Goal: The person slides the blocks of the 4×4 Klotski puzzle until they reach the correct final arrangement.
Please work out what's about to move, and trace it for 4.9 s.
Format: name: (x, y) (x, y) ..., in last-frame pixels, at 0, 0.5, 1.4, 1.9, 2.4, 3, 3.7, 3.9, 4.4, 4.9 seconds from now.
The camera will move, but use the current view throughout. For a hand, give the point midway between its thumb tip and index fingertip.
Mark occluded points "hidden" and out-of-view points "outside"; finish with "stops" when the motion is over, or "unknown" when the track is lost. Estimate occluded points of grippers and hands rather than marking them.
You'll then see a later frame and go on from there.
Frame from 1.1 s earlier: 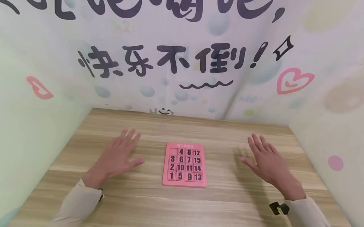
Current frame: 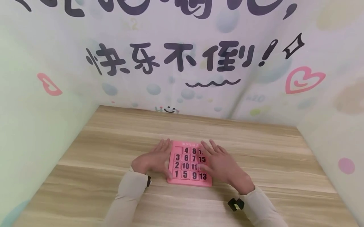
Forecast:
pink number 4 tile: (186, 151) (186, 150) (180, 150) (178, 149) (182, 150) (185, 150) stops
pink number 3 tile: (177, 158) (177, 158) (177, 158) (177, 158) (177, 158) (177, 158) (177, 157) (177, 156) (178, 151) (178, 150)
right hand: (198, 155) (183, 160) (175, 159) (174, 160) (178, 159) (181, 159) (174, 164) (174, 162) (174, 159) (175, 157)

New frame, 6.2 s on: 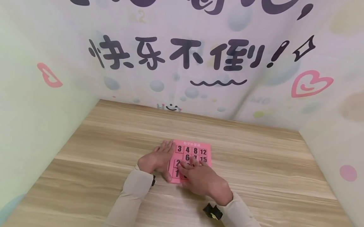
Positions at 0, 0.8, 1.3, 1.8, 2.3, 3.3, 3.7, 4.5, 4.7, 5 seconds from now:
pink number 2 tile: (178, 163) (178, 159) (179, 157) stops
pink number 1 tile: (177, 173) (177, 173) (177, 173) (177, 173) (177, 173) (178, 166) stops

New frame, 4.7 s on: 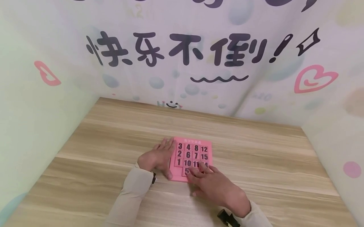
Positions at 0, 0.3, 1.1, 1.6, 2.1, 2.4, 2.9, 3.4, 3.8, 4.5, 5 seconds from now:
pink number 5 tile: (187, 172) (186, 171) hidden hidden (178, 171) stops
pink number 9 tile: hidden hidden hidden hidden hidden hidden (196, 173) (196, 173) (193, 173) (187, 172) (187, 172)

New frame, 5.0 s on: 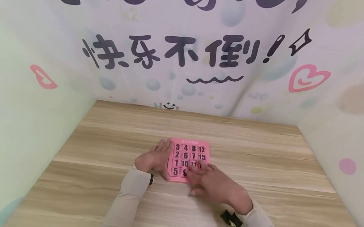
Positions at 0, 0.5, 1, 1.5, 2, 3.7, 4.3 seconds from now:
pink number 11 tile: (193, 165) (193, 165) (194, 165) (193, 166) (193, 167) (194, 173) (194, 173)
right hand: (187, 182) (192, 176) (191, 178) unknown

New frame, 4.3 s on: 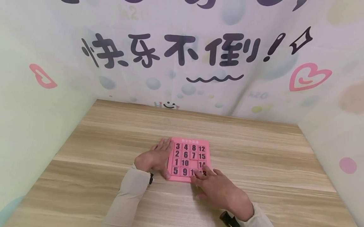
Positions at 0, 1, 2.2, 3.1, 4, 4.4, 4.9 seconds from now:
pink number 11 tile: (194, 172) (193, 167) (194, 164) stops
pink number 13 tile: (203, 173) hidden (202, 173) (196, 173) stops
right hand: (192, 188) (191, 181) (202, 186) (197, 188) (193, 185) (200, 173) (201, 175)

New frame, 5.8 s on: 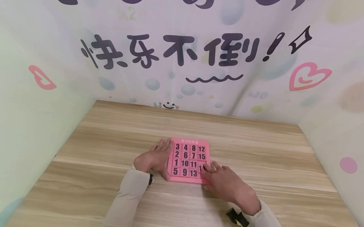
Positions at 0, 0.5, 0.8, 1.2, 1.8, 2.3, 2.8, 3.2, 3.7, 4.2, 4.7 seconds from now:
pink number 15 tile: (202, 156) (202, 156) (202, 156) (202, 156) (202, 156) (202, 157) (202, 159) (202, 161) stops
right hand: (201, 178) (201, 181) (202, 182) (202, 183) (200, 165) (199, 165) unknown

